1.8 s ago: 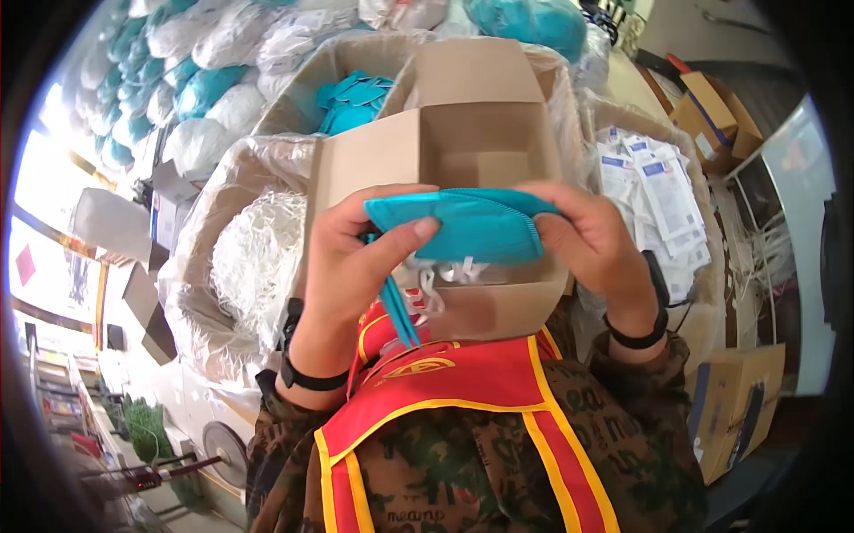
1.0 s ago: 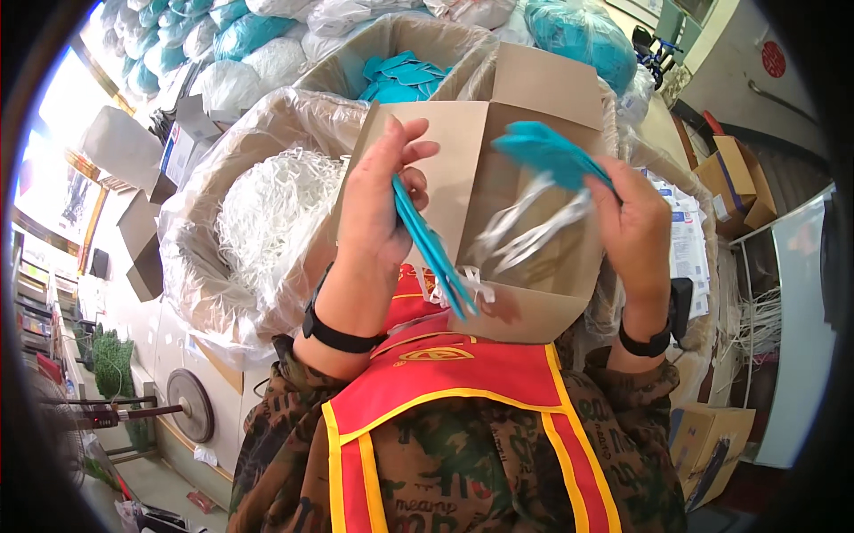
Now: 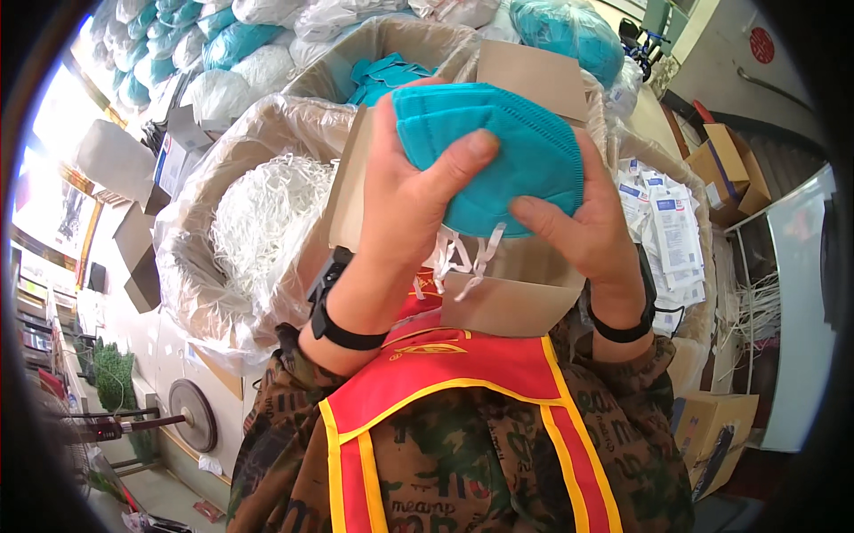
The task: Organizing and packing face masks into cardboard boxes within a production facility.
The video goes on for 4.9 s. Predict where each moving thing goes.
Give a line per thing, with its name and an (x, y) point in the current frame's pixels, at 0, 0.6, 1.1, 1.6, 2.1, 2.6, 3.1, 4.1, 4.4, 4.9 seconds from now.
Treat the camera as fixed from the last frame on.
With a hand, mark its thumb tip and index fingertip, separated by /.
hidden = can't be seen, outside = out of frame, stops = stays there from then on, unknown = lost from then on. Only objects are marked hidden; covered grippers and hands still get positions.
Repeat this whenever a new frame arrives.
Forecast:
stack of teal face masks: (496, 157) (483, 144) (448, 117) (320, 89) (476, 328) (409, 323) (331, 246) (436, 296) (440, 303) (448, 308)
left hand: (488, 141)/(427, 82) (476, 191)/(493, 150) (451, 165)/(450, 145) (307, 144)/(379, 96) (417, 310)/(459, 284) (364, 311)/(394, 265) (288, 248)/(297, 224) (391, 279)/(418, 243) (401, 288)/(434, 256) (408, 288)/(441, 258)
right hand: (530, 191)/(534, 130) (528, 161)/(530, 110) (500, 224)/(484, 204) (500, 272)/(493, 280) (533, 292)/(534, 289) (569, 346)/(589, 341) (623, 354)/(630, 355) (496, 284)/(500, 288) (490, 301)/(484, 282) (496, 288)/(499, 283)

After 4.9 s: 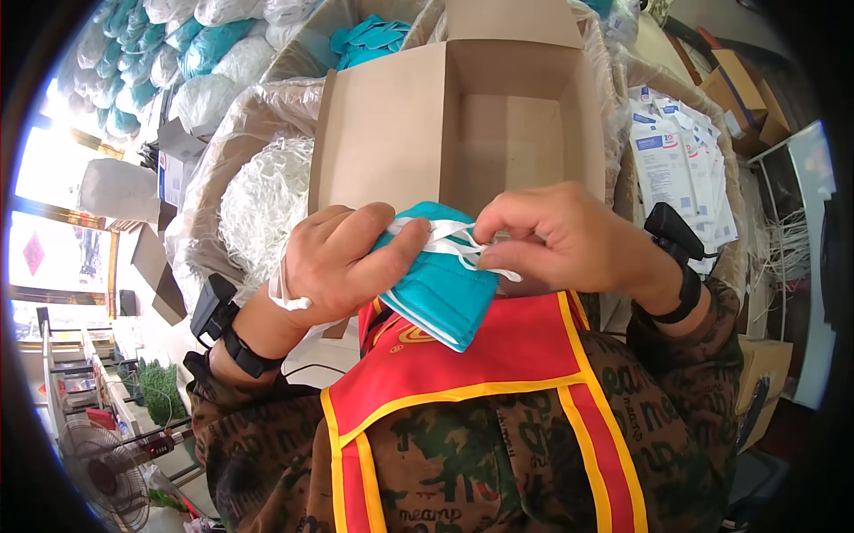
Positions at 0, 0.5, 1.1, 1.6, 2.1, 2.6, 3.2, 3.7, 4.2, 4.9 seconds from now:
stack of teal face masks: (440, 280) (254, 176) (331, 56) (280, 35) (272, 38) (265, 38) (274, 42) (368, 117) (392, 286) (298, 187)
left hand: (397, 262)/(421, 225) (246, 191)/(232, 166) (266, 81)/(349, 37) (268, 45)/(331, 19) (258, 46)/(318, 18) (256, 44)/(317, 15) (268, 45)/(326, 16) (306, 154)/(328, 106) (353, 269)/(360, 226) (284, 192)/(270, 154)
right hand: (491, 253)/(496, 245) (622, 272)/(631, 274) (472, 116)/(445, 155) (475, 250)/(458, 281) (474, 244)/(439, 269) (469, 224)/(435, 262) (446, 277)/(421, 293) (499, 237)/(496, 247) (546, 298)/(552, 319) (700, 274)/(684, 287)

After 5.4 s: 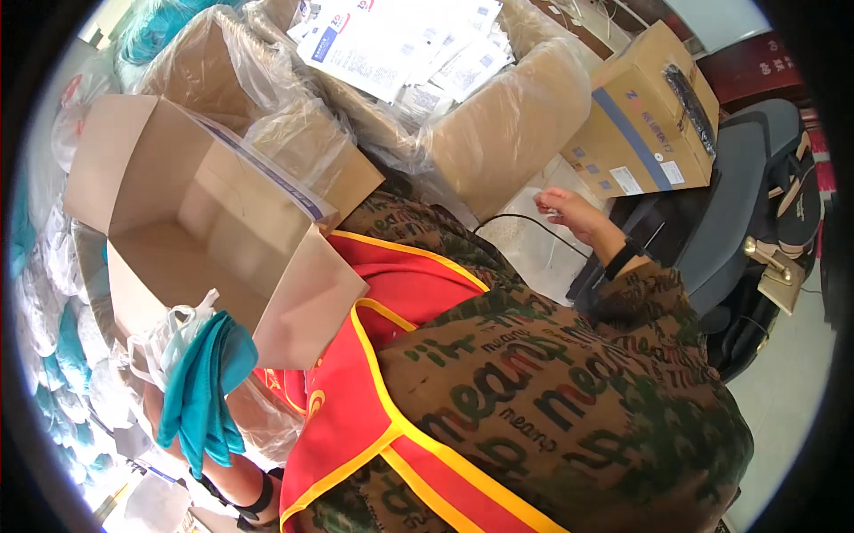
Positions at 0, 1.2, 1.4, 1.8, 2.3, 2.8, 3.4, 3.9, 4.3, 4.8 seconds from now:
stack of teal face masks: (207, 386) (146, 313) (148, 316) (140, 331) (231, 371) (300, 470) (295, 506) (145, 385) (200, 362) (197, 454)
bundle of white ear loops: hidden (198, 378) (223, 378) (203, 380) (180, 363) (392, 420) (425, 397) (195, 366) (216, 461) (301, 281)
left hand: (197, 386)/(163, 369) (226, 386)/(192, 364) (163, 392)/(127, 397) (166, 379)/(136, 368) (238, 379)/(205, 372) (323, 505)/(306, 515) outside (184, 419)/(162, 429) (237, 399)/(201, 384) (227, 485)/(212, 495)
right hand: (542, 196)/(538, 203) (110, 297)/(106, 280) (108, 296)/(114, 288) (169, 324)/(173, 348) (206, 389)/(186, 378) (426, 444)/(421, 397) (459, 427)/(446, 391) (227, 395)/(231, 370) (255, 490)/(240, 487) (267, 316)/(361, 305)

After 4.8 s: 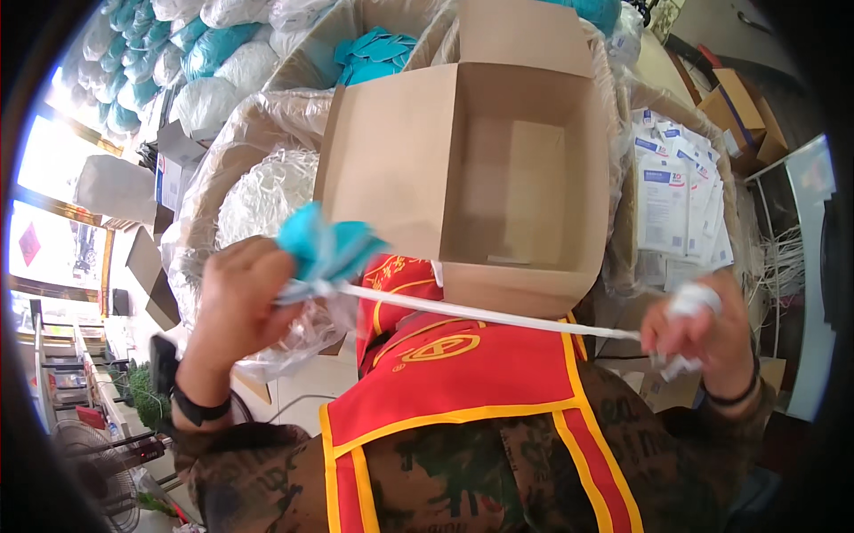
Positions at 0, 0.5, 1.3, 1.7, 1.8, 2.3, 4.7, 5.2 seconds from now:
stack of teal face masks: (327, 251) (459, 173) (433, 326) (448, 214) (490, 209) (524, 231) (301, 26) hidden
bundle of white ear loops: (687, 317) (490, 260) (639, 349) (583, 212) (569, 200) (551, 158) (561, 260) (503, 226)
left hand: (307, 299)/(282, 286) (422, 228)/(413, 214) (382, 353)/(370, 326) (430, 237)/(410, 225) (465, 237)/(447, 224) (486, 249)/(503, 245) (292, 28)/(292, 41) (491, 243)/(494, 180)
right hand: (691, 317)/(663, 343) (473, 287)/(459, 280) (621, 404)/(608, 365) (561, 234)/(550, 199) (540, 238)/(522, 188) (536, 185)/(514, 147) (569, 258)/(556, 253) (498, 263)/(459, 224)

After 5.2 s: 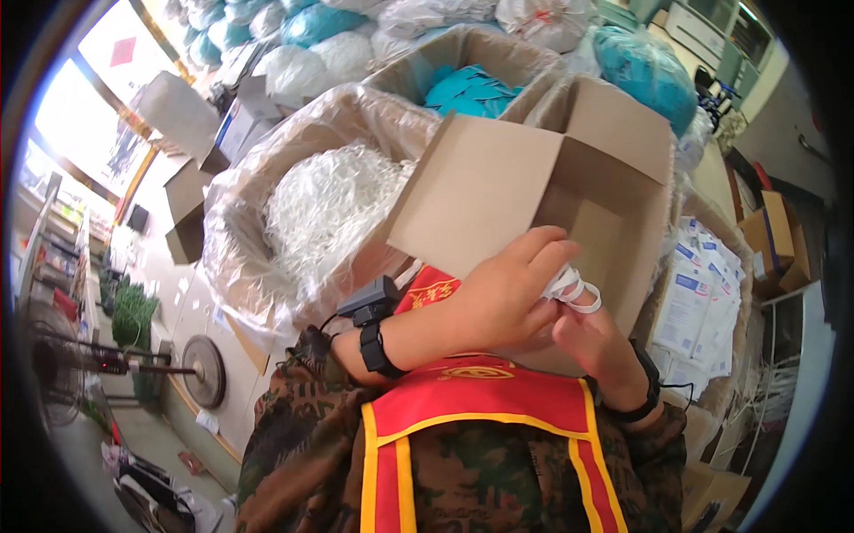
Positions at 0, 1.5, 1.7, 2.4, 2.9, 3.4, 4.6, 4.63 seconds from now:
small open cardboard box: (580, 227) (355, 51) (323, 33) hidden hidden hidden hidden hidden
left hand: (554, 298)/(576, 248) (251, 91)/(254, 89) (239, 80)/(246, 76) (461, 221)/(459, 219) (462, 246)/(458, 245) (453, 268)/(449, 270) (470, 262)/(468, 263) (472, 261)/(469, 263)
right hand: (563, 316)/(534, 274) (640, 344)/(632, 340) (613, 346)/(607, 340) (642, 370)/(652, 354) (658, 329)/(681, 302) (615, 366)/(625, 341) (620, 355)/(650, 334) (611, 360)/(645, 339)

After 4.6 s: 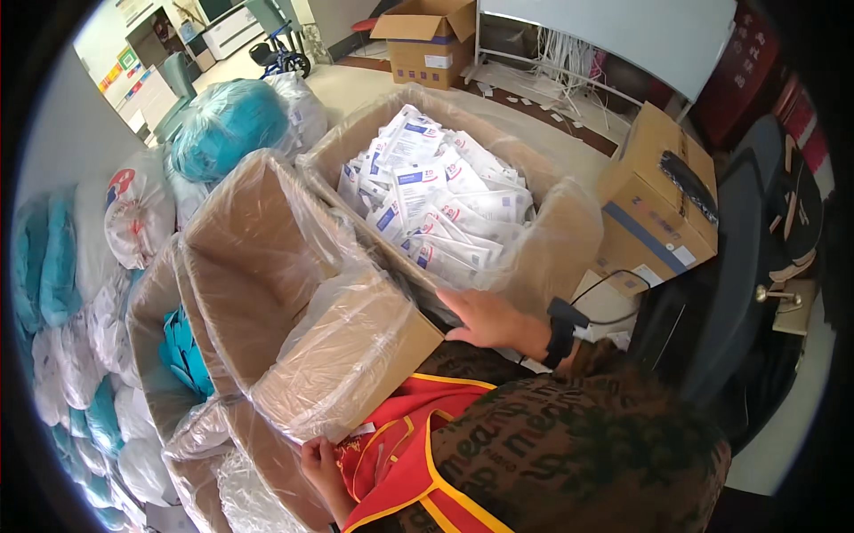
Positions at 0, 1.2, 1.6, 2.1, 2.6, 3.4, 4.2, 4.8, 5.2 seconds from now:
plastic-lined box of white packets: (440, 197) (452, 146) (469, 164) (486, 165) (472, 79) (466, 70) stops
large empty plastic-lined box: (296, 286) (296, 286) (296, 286) (296, 272) (299, 262) (295, 285) (352, 180) (337, 196) (364, 166)
left hand: (324, 440)/(326, 442) (329, 441)/(329, 441) (314, 414)/(316, 413) (332, 378)/(300, 351) (335, 369)/(306, 348) (259, 414)/(246, 419) (344, 250)/(336, 244) (316, 272)/(312, 270) (344, 220)/(337, 217)
right hand: (452, 335)/(441, 290) (525, 212)/(528, 194) (518, 270)/(523, 252) (504, 257)/(510, 242) (410, 115)/(410, 100) (362, 327)/(361, 303) (432, 202)/(440, 185) (382, 205)/(386, 186) (413, 169)/(427, 160)

